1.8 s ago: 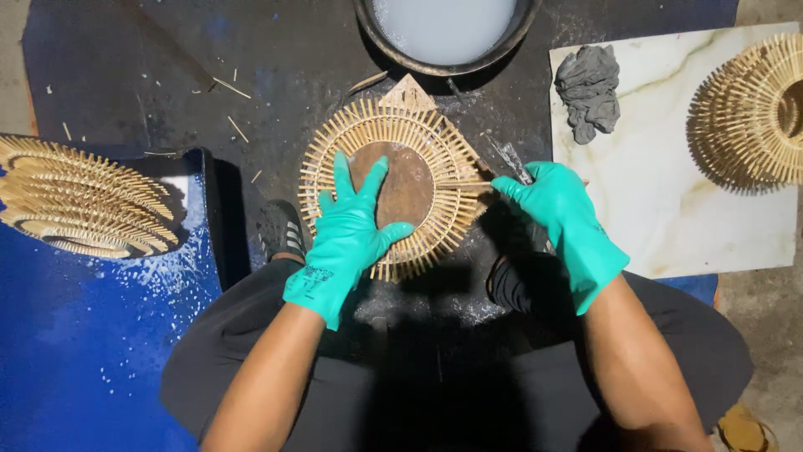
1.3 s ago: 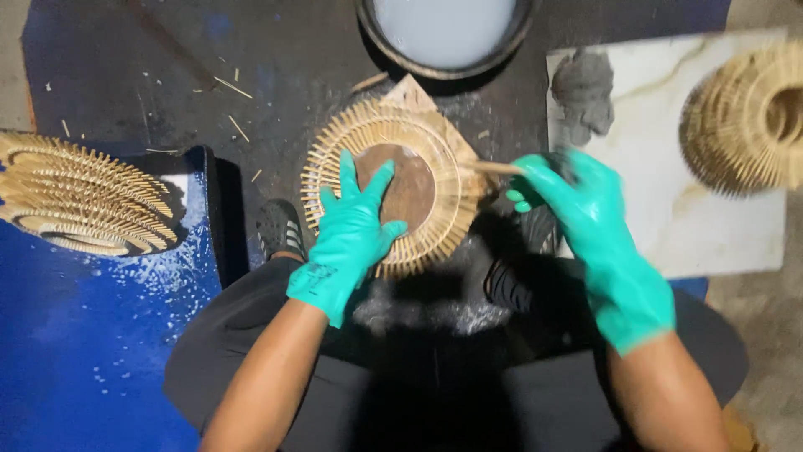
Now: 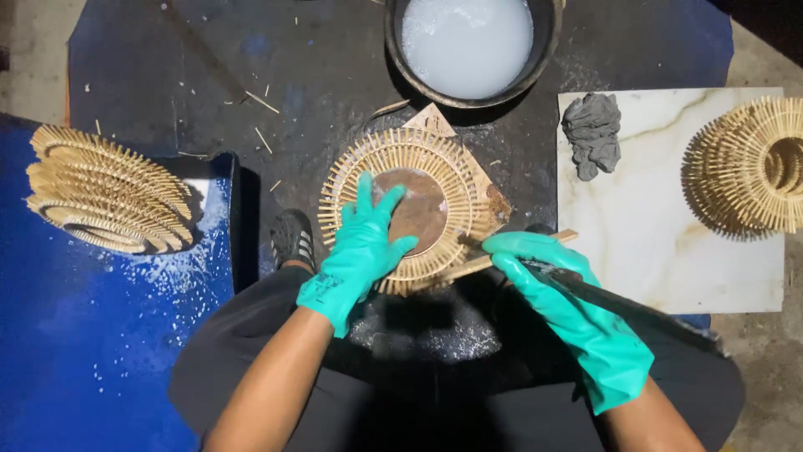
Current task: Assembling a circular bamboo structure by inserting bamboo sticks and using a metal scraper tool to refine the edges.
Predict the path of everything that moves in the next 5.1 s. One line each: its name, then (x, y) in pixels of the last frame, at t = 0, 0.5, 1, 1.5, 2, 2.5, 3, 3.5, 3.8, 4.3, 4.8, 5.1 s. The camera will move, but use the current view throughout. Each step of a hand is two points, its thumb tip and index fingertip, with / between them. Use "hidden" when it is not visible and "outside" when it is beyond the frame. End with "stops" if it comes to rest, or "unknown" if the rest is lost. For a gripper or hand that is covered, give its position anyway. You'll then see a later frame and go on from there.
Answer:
spoked bamboo ring with wooden center disc: (406, 211) (406, 214) (402, 211) (399, 211) (404, 203) (404, 204) (402, 204) (409, 194) (410, 187) (412, 188) (410, 193) (412, 204)
flat bamboo stick: (494, 260) (484, 270) (479, 266) (484, 254) (516, 202) (513, 204) (503, 287) (537, 227) (477, 249) (463, 260) (494, 241) (547, 197)
long dark metal scraper blade: (590, 294) (591, 297) (579, 299) (581, 275) (551, 189) (544, 194) (538, 327) (615, 218) (577, 269) (550, 297) (574, 273) (623, 193)
left hand: (407, 248)/(401, 192) (405, 247)/(401, 188) (398, 244)/(403, 194) (401, 249)/(399, 191) (406, 244)/(385, 181) (408, 247)/(386, 180) (409, 243)/(382, 179) (391, 219)/(368, 161) (399, 219)/(362, 159) (400, 218)/(360, 162) (386, 215)/(366, 165) (379, 216)/(344, 169)
right hand: (502, 264)/(493, 246) (492, 270)/(482, 254) (487, 272)/(478, 254) (493, 256)/(486, 241) (522, 199)/(525, 209) (516, 204)/(521, 207) (514, 274)/(499, 276) (551, 235)/(556, 218) (499, 247)/(501, 237) (470, 264)/(470, 250) (500, 245)/(498, 232) (559, 198)/(556, 197)

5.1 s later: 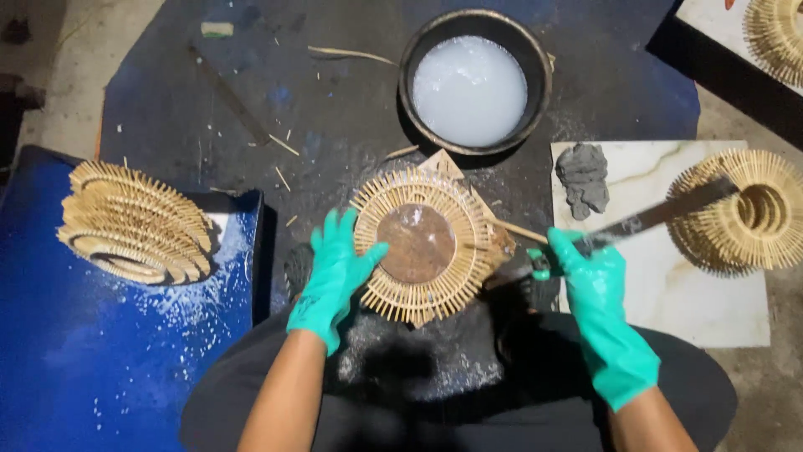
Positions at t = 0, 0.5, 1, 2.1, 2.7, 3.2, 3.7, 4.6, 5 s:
spoked bamboo ring with wooden center disc: (417, 245) (412, 236) (410, 241) (415, 233) (415, 230) (411, 229) (415, 226) (415, 229) (413, 233)
flat bamboo stick: (542, 239) (509, 251) (512, 236) (532, 233) (518, 256) (504, 310) (517, 292) (499, 318) (528, 290)
long dark metal scraper blade: (609, 235) (533, 233) (576, 237) (565, 219) (537, 257) (524, 334) (542, 306) (526, 354) (565, 286)
left hand: (385, 255)/(354, 211) (393, 258)/(357, 208) (390, 260)/(358, 208) (417, 255)/(395, 198) (421, 264)/(409, 200) (420, 260)/(404, 198) (418, 259)/(421, 205) (427, 259)/(406, 198) (418, 263)/(416, 205)
right hand: (553, 239)/(550, 239) (504, 242)/(510, 246) (525, 235)/(522, 234) (529, 226)/(541, 235) (519, 242)/(535, 221) (511, 294)/(502, 274) (524, 280)/(540, 251) (509, 302)/(512, 277) (543, 280)/(556, 254)

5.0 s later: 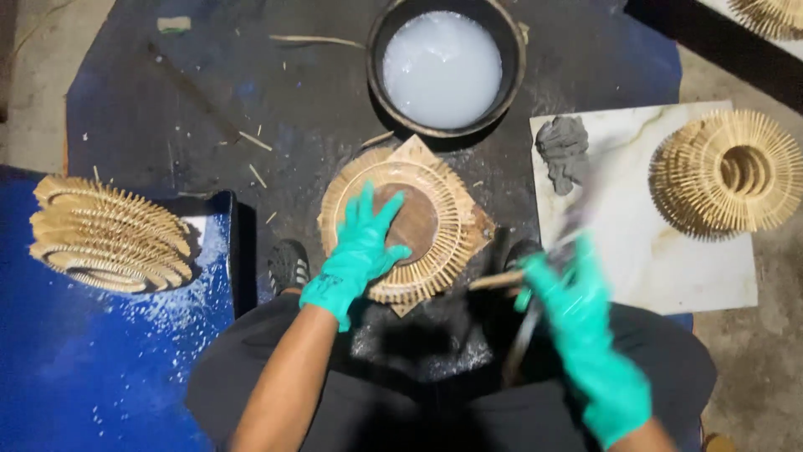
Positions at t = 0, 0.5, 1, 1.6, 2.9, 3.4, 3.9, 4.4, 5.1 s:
flat bamboo stick: (516, 276) (502, 217) (519, 220) (494, 221) (499, 209) (495, 207) (502, 199) (500, 206) (509, 202)
long dark metal scraper blade: (552, 270) (506, 204) (573, 203) (501, 207) (510, 197) (511, 189) (531, 194) (505, 193) (516, 186)
left hand: (405, 255)/(398, 196) (413, 254)/(388, 194) (401, 262)/(397, 208) (403, 260)/(388, 200) (399, 266)/(384, 206) (398, 265)/(387, 205) (363, 241)/(319, 209) (395, 266)/(365, 209) (399, 265)/(377, 206)
right hand: (529, 266)/(543, 237) (485, 208)/(505, 218) (514, 214)/(523, 211) (477, 216)/(493, 213) (480, 203)/(497, 201) (482, 198)/(497, 200) (507, 192)/(515, 211) (483, 204)/(500, 202) (489, 195)/(508, 199)

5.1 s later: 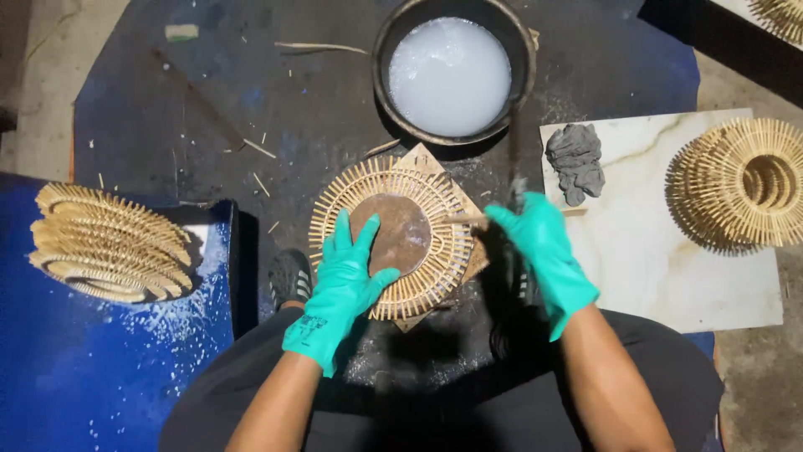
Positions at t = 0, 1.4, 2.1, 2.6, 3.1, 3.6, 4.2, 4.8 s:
spoked bamboo ring with wooden center disc: (391, 237) (398, 232) (386, 240) (502, 256) (474, 269) (401, 259) (402, 249) (400, 251)
flat bamboo stick: (508, 217) (511, 207) (443, 253) (456, 276) (470, 301) (485, 327) stops
long dark metal scraper blade: (516, 201) (532, 221) (475, 218) (525, 336) (539, 306) (603, 322) (522, 371) (513, 343)
left hand: (394, 279)/(374, 219) (363, 250)/(326, 214) (322, 241)/(333, 243) (504, 299)/(497, 252) (470, 266)/(465, 241) (428, 284)/(413, 222) (425, 285)/(426, 211) (433, 286)/(430, 218)
right hand: (487, 210)/(507, 214) (524, 203)/(519, 221) (454, 221)/(456, 231) (510, 232)/(489, 223) (546, 231)/(526, 226) (621, 288)/(608, 249) (524, 316)/(512, 294) (506, 306)/(499, 284)

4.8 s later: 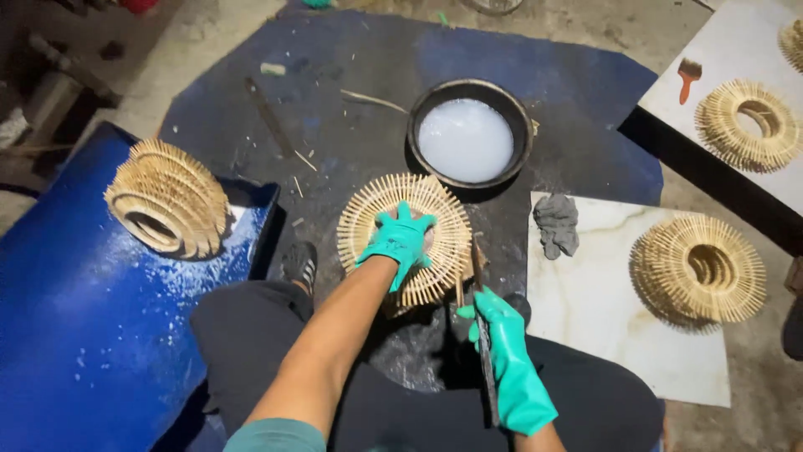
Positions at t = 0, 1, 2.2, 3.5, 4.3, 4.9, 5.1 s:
long dark metal scraper blade: (484, 336) (487, 337) (487, 328) stops
left hand: (426, 273)/(434, 220) (428, 264)/(423, 210) (423, 265)/(429, 213) (420, 262)/(416, 204) stops

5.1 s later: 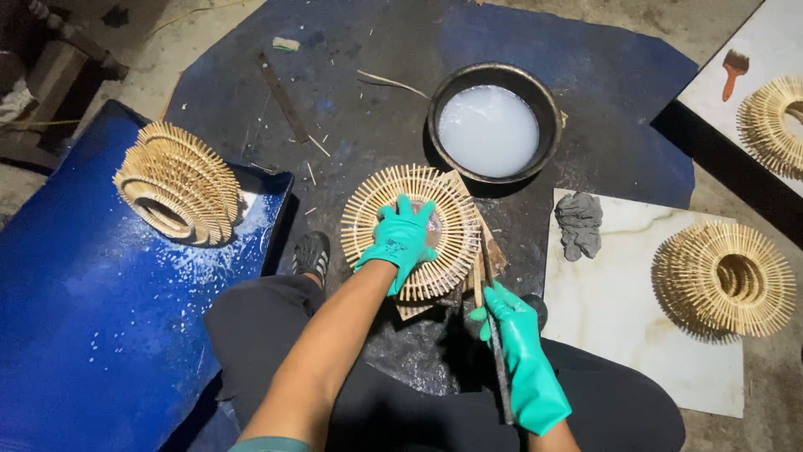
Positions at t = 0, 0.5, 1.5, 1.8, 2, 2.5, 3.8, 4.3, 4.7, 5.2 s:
long dark metal scraper blade: (494, 329) (495, 320) (498, 326) (496, 328) (495, 329) (497, 325) (495, 335) (486, 330) (478, 327) (485, 326)
left hand: (433, 261)/(428, 202) (424, 258)/(402, 203) (421, 254)/(414, 201) (420, 251)/(421, 201) (426, 251)/(422, 200) (418, 256)/(433, 207) (418, 254)/(432, 206) (423, 240)/(409, 204) (428, 238)/(400, 203) (435, 236)/(404, 203)
right hand: (490, 292)/(490, 282) (492, 290)/(490, 281) (492, 290)/(490, 281) (492, 290)/(488, 283) (493, 290)/(489, 282) (494, 288)/(494, 279) (499, 322)/(492, 313) (490, 309)/(484, 304) (480, 290)/(478, 287) (487, 291)/(482, 286)

